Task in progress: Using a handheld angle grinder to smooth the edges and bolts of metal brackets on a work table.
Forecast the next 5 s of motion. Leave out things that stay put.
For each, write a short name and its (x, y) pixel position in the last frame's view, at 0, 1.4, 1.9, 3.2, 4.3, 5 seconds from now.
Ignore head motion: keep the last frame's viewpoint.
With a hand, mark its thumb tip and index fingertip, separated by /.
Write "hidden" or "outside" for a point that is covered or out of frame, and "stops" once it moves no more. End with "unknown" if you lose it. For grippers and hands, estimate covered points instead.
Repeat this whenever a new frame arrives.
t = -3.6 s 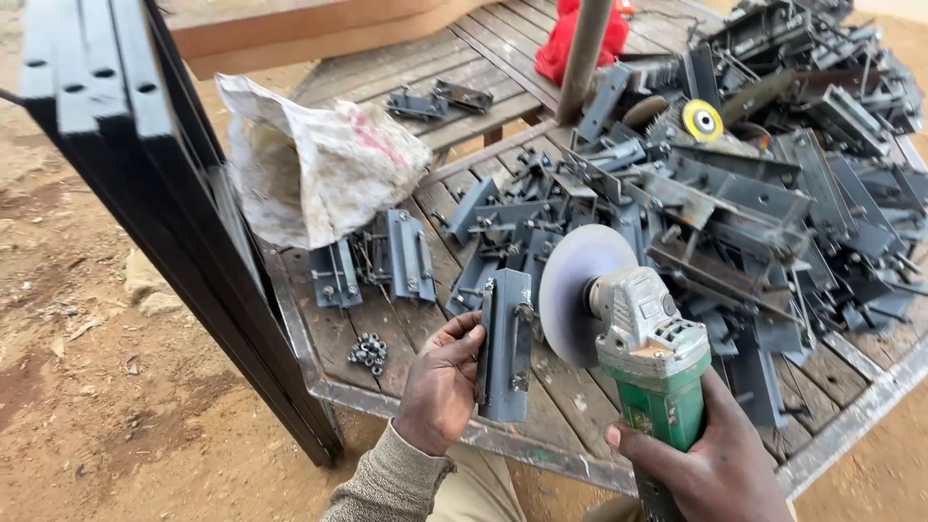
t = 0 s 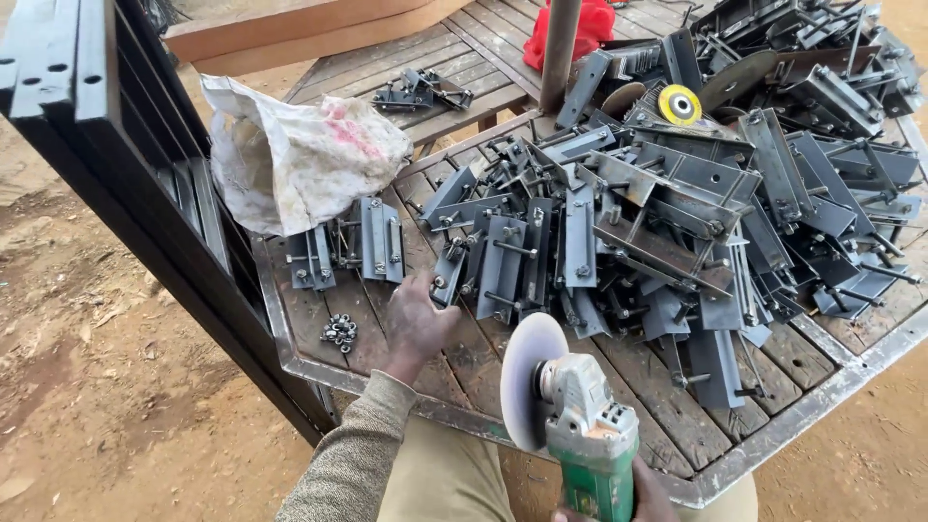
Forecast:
green angle grinder: (587, 432) (511, 311) (563, 370) (579, 416) (559, 470) (535, 450)
grey metal bracket with bolts: (450, 273) (435, 354) (447, 343) (427, 361) (462, 355) (450, 357)
left hand: (449, 309)/(439, 288) (410, 346)/(421, 344) (431, 332)/(438, 353) (427, 365)/(422, 358) (457, 400)/(461, 395) (463, 409)/(458, 382)
right hand: (555, 507)/(590, 436) (466, 364)/(494, 328) (519, 423)/(539, 397) (535, 479)/(552, 449) outside/(565, 475) (510, 519)/(550, 441)

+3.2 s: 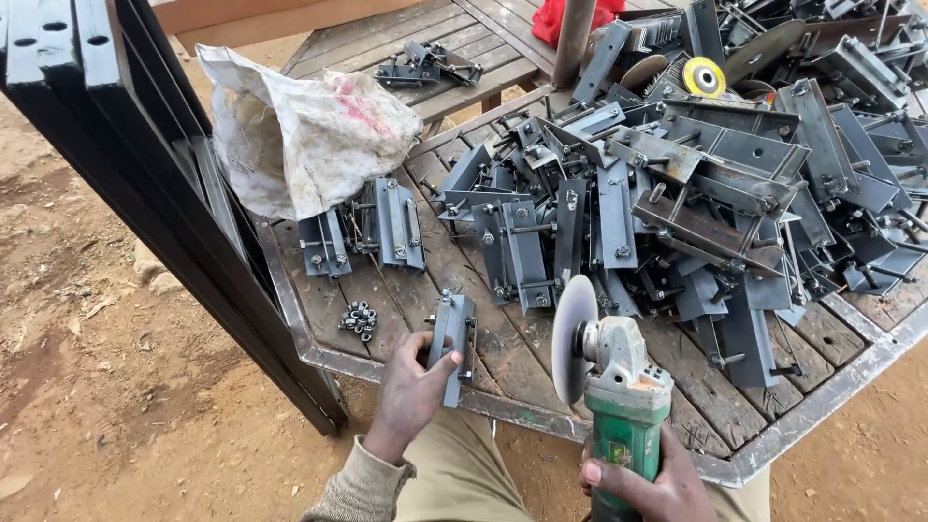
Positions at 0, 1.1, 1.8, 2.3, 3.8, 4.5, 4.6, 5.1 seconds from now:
green angle grinder: (625, 399) (601, 453) (575, 433) stops
grey metal bracket with bolts: (451, 345) (491, 336) (475, 337) stops
left hand: (461, 350)/(451, 343) (495, 385)/(497, 380) (496, 394)/(490, 366) (496, 395)/(492, 371) (495, 391)/(488, 380) stops
right hand: (584, 464)/(595, 432) outside/(605, 457) (557, 504)/(587, 424) (560, 502)/(580, 432) (561, 502)/(575, 429) (559, 500)/(576, 436) (558, 497)/(575, 430) (557, 494)/(576, 428)

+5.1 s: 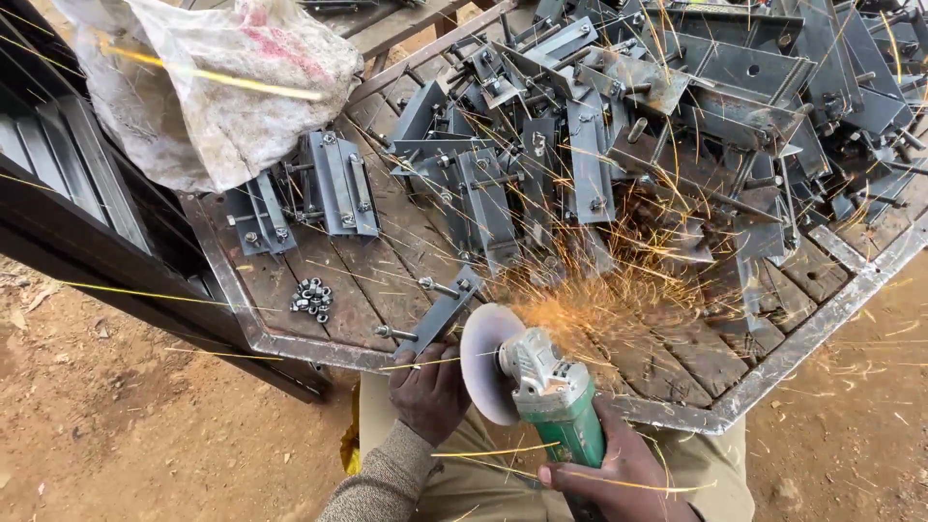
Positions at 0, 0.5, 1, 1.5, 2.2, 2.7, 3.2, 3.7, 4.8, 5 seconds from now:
green angle grinder: (551, 394) (552, 393) (572, 399) (557, 401) (556, 406) (563, 398) (565, 397) (566, 396) (596, 386) (583, 389)
left hand: (469, 365)/(463, 351) (466, 370)/(460, 356) (451, 351)/(452, 350) (456, 364)/(454, 355) (458, 370)/(456, 355) (465, 364)/(456, 354) (454, 376)/(455, 359) (456, 372)/(453, 354) (441, 366)/(450, 358) (444, 376)/(455, 359)
right hand: (538, 469)/(556, 394) (541, 473)/(557, 384) (559, 474)/(569, 401) (548, 488)/(551, 404) (557, 495)/(548, 417) (561, 485)/(549, 438) (558, 477)/(541, 406) (564, 481)/(551, 428) (584, 466)/(584, 405) (576, 472)/(572, 404)

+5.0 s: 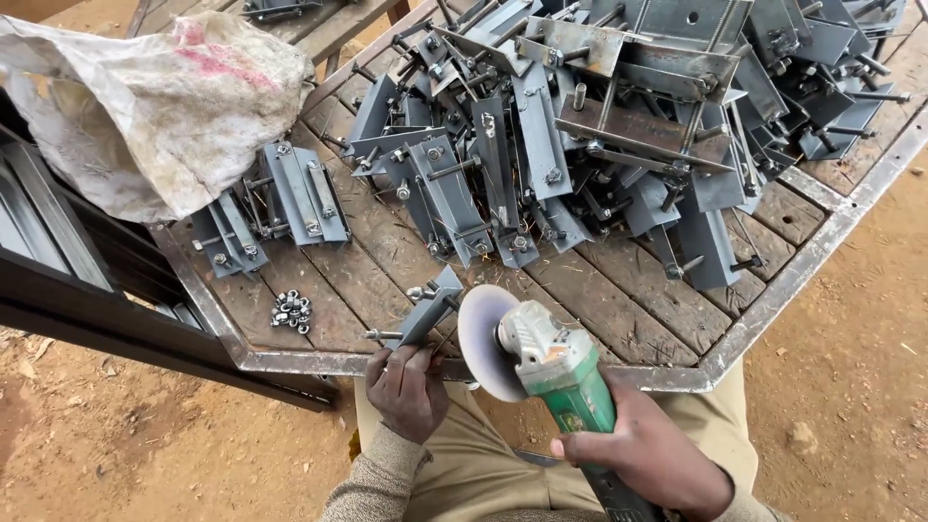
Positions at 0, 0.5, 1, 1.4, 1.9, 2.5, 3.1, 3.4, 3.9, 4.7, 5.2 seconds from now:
green angle grinder: (555, 364) (568, 366) (570, 388) (551, 383) (549, 389) (546, 388) (544, 390) (541, 389) (542, 393) (542, 398) (547, 384)
grey metal bracket with bolts: (428, 309) (430, 313) (456, 311) (450, 314) (447, 323) (440, 329) (441, 328) (436, 329) (437, 333) (435, 339) (430, 368)
left hand: (422, 370)/(431, 351) (428, 354)/(425, 356) (429, 319)/(442, 335) (428, 327)/(434, 351) (427, 332)/(428, 359) (422, 335)/(422, 343) (427, 338)/(410, 370) (428, 336)/(432, 345) (430, 344)/(413, 376) (425, 345)/(432, 366) (427, 346)/(417, 380)
right hand: (552, 447)/(549, 380) (569, 454)/(564, 388) (568, 482)/(566, 391) (547, 471)/(542, 377) (549, 479)/(539, 398) (543, 485)/(539, 385) (541, 481)/(532, 388) (545, 483)/(533, 385) (543, 487)/(549, 402) (538, 489)/(535, 390) (545, 472)/(543, 388)

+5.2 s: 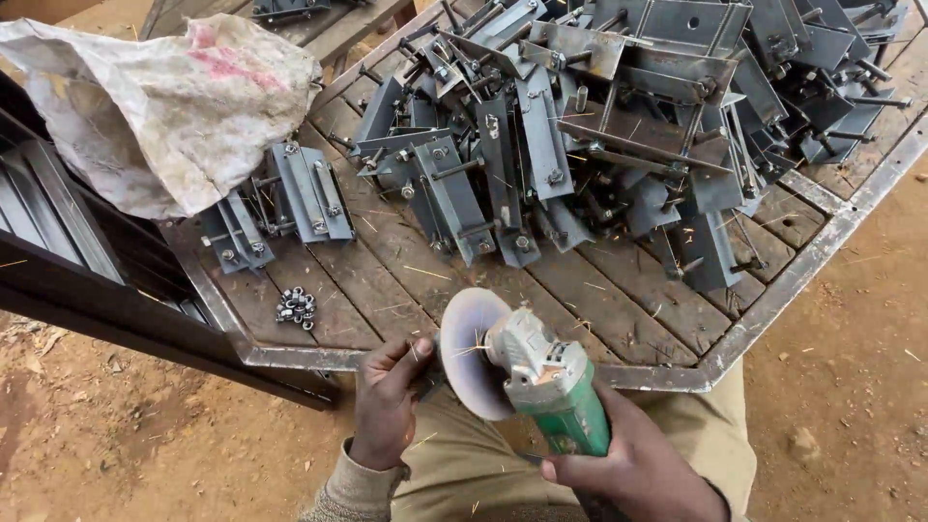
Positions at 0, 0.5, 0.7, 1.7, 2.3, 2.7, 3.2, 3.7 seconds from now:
green angle grinder: (547, 380) (550, 391) (550, 387) (551, 390) (565, 382) (574, 371) (585, 372) (573, 395)
grey metal bracket with bolts: (432, 362) (444, 315) (441, 317) (435, 317) (419, 314) (418, 320) (424, 311) (432, 301)
left hand: (429, 341)/(418, 374) (417, 328)/(422, 357) (420, 334)/(423, 361) (409, 333)/(415, 352) (409, 323)/(413, 312) (394, 328)/(411, 306) (418, 337)/(417, 336) (459, 324)/(462, 329)
right hand: (543, 466)/(543, 384) (548, 483)/(546, 390) (544, 477)/(548, 384) (551, 485)/(546, 394) (560, 471)/(559, 389) (567, 455)/(565, 395) (573, 458)/(578, 384) (565, 477)/(573, 397)

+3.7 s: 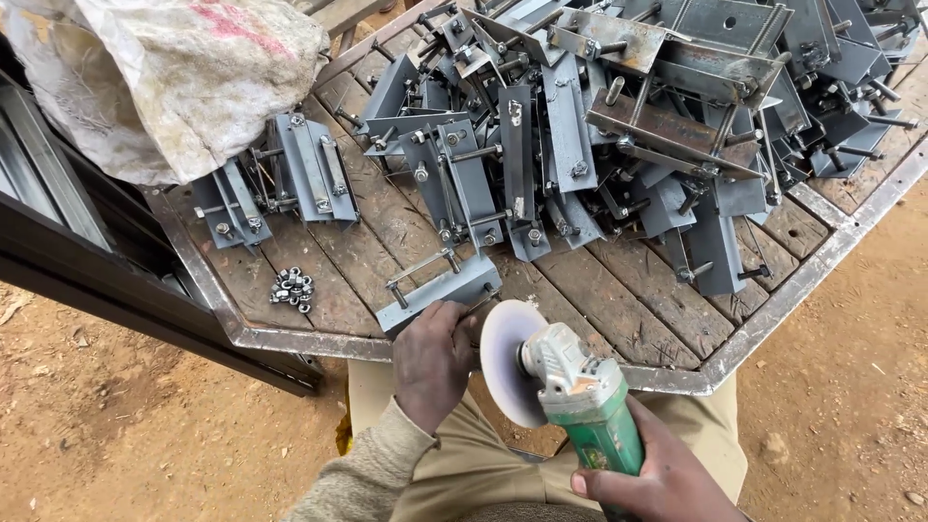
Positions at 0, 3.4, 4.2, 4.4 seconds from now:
green angle grinder: (580, 394) (633, 395) (676, 370) (667, 373)
grey metal bracket with bolts: (438, 291) (438, 253) (437, 281) (434, 283)
left hand: (465, 317)/(467, 322) (506, 273)/(520, 273) (426, 269)/(399, 244) (446, 292)/(429, 263)
right hand: (572, 477)/(577, 396) (678, 377)/(638, 356) (690, 407)/(657, 382) unknown

